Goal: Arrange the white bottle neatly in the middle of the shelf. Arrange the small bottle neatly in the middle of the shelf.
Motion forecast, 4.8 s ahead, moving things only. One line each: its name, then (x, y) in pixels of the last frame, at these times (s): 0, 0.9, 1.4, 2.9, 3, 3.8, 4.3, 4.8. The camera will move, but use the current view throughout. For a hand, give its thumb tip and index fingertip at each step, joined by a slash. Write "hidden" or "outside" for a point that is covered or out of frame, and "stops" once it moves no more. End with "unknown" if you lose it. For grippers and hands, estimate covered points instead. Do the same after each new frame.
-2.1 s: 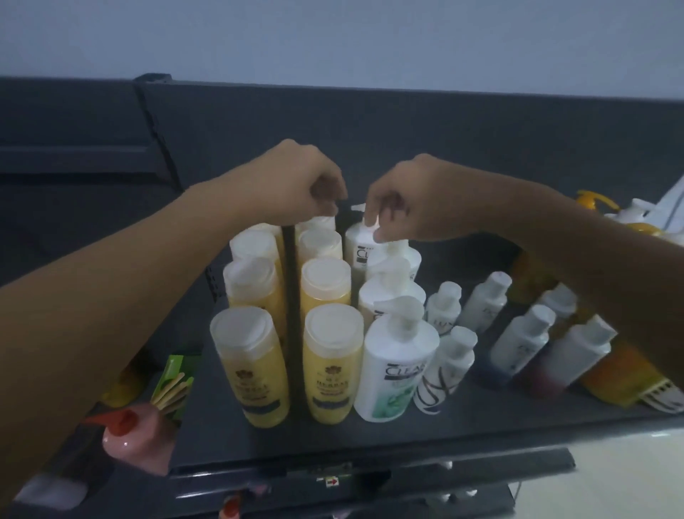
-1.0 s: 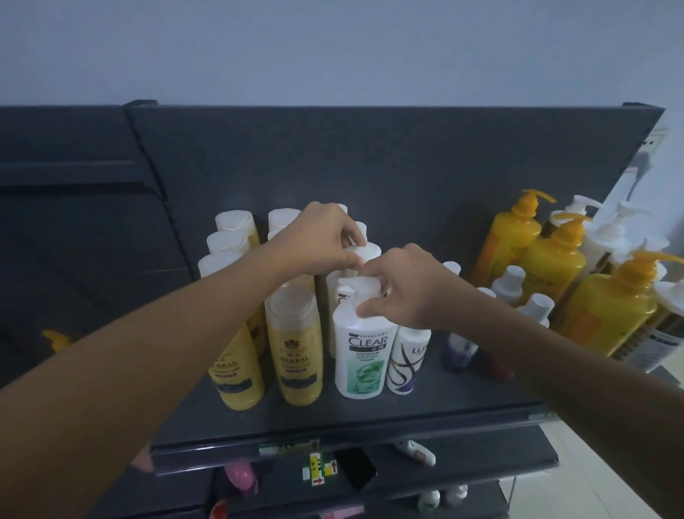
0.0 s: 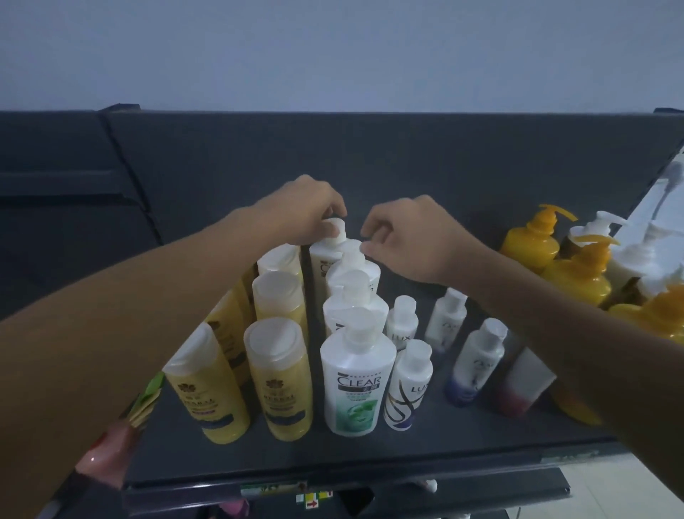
white Clear pump bottle: (353, 278) (347, 278) (348, 274) (363, 266) stops
white Clear pump bottle: (329, 255) (342, 240) (346, 238) (373, 250) stops
small Lux bottle: (407, 386) (407, 386) (407, 386) (407, 382) (411, 382) (423, 385) stops
small Lux bottle: (400, 327) (400, 327) (400, 327) (400, 327) (400, 327) (400, 327) (409, 326) (423, 325)
small blue and white Dove bottle: (476, 362) (476, 362) (476, 362) (472, 379) stops
small white Dove bottle: (446, 320) (446, 320) (446, 320) (446, 320) (446, 320) (446, 320) (458, 320) (462, 325)
left hand: (337, 226)/(344, 212) (349, 230)/(355, 226) (353, 228)/(362, 229) (433, 353)/(428, 335) (438, 355)/(431, 335) (443, 301)/(432, 288) (412, 318)/(412, 300) (419, 320)/(425, 302)
right hand: (361, 244)/(364, 237) (344, 262)/(345, 242) (347, 262)/(347, 244) (483, 353)/(468, 340) (485, 354)/(467, 342) (476, 299)/(463, 285) (457, 305)/(440, 290) (458, 313)/(443, 298)

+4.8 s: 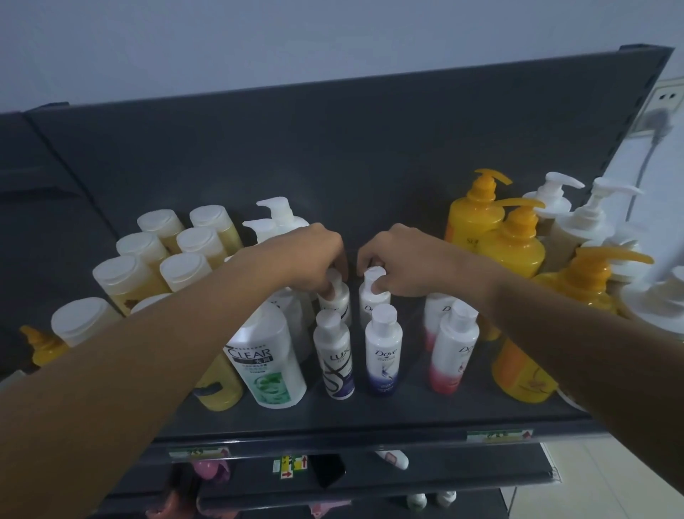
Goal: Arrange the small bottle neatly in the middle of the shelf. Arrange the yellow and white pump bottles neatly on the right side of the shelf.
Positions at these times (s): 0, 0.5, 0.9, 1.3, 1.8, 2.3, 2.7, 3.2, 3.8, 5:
small pink and white Dove bottle: (453, 348) (453, 348) (453, 348) (450, 348) (435, 349) stops
small white Dove bottle with tinted base: (436, 318) (436, 318) (436, 318) (438, 306) (424, 300) (418, 299) (423, 304) stops
yellow pump bottle: (544, 337) (544, 337) (544, 337) (544, 337) (544, 337) (544, 337) (544, 337) (557, 335) (532, 331) (510, 328)
yellow pump bottle: (507, 259) (507, 259) (507, 259) (507, 259) (507, 259) (507, 259) (507, 259) (502, 284) (490, 280) (490, 252)
left hand: (332, 295)/(346, 277) (338, 293)/(345, 275) (394, 259)/(396, 239) (447, 279)/(452, 271) (427, 279)/(437, 274) (423, 277)/(428, 271) (483, 234)/(459, 233) (538, 241)/(509, 208) (522, 237)/(497, 226) (496, 197)/(492, 171)
right hand: (372, 287)/(358, 272) (374, 288)/(360, 271) (414, 275)/(408, 257) (450, 322)/(442, 300) (430, 320)/(425, 303) (431, 320)/(421, 298) (508, 268)/(504, 232) (561, 293)/(551, 262) (530, 280)/(522, 249) (508, 276)/(508, 244)

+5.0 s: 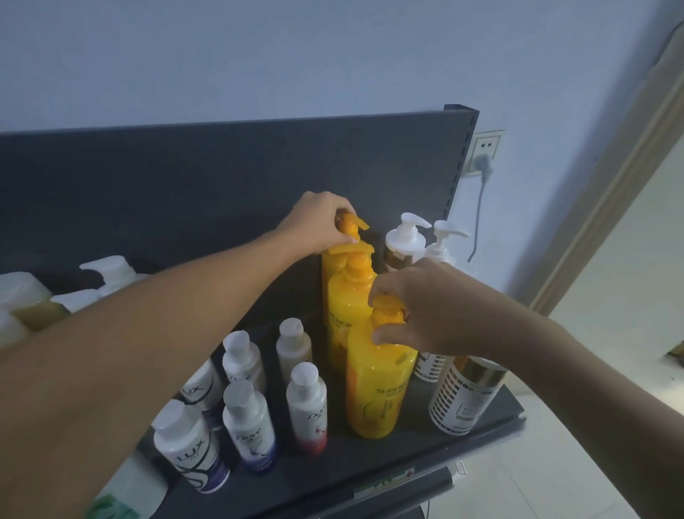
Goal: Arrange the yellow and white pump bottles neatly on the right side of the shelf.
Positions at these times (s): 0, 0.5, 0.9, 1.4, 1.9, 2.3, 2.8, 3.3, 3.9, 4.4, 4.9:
yellow pump bottle: (340, 262) (358, 253) stops
white and gold pump bottle: (468, 391) (468, 391) (488, 382) (485, 380) (461, 374) (451, 372) stops
white and gold pump bottle: (432, 362) (432, 362) (495, 341) (481, 319) (439, 311) (432, 301) stops
white and gold pump bottle: (436, 255) (436, 255) (436, 255) (436, 255) (436, 255) (436, 255) (436, 255) (422, 263) (414, 264) stops
white and gold pump bottle: (403, 247) (403, 247) hidden hidden hidden hidden (413, 247) (403, 246) (400, 239) (402, 237) (408, 233)
left hand: (358, 240)/(354, 214) (336, 224)/(344, 198) (468, 280)/(469, 257) (474, 271)/(472, 262) (447, 274)/(457, 268) (462, 265)/(458, 261) (419, 237)/(418, 218) (396, 219)/(397, 218) (399, 223)/(404, 213) (399, 223)/(407, 212) (388, 208)/(398, 190)
right hand: (359, 334)/(362, 295) (391, 334)/(385, 288) (484, 344)/(468, 312) (496, 340)/(468, 317) (484, 337)/(452, 320) (470, 341)/(441, 318) (457, 229)/(452, 217) (421, 232)/(425, 226) (412, 236)/(410, 227) (413, 237)/(407, 223) (408, 229)/(408, 221)

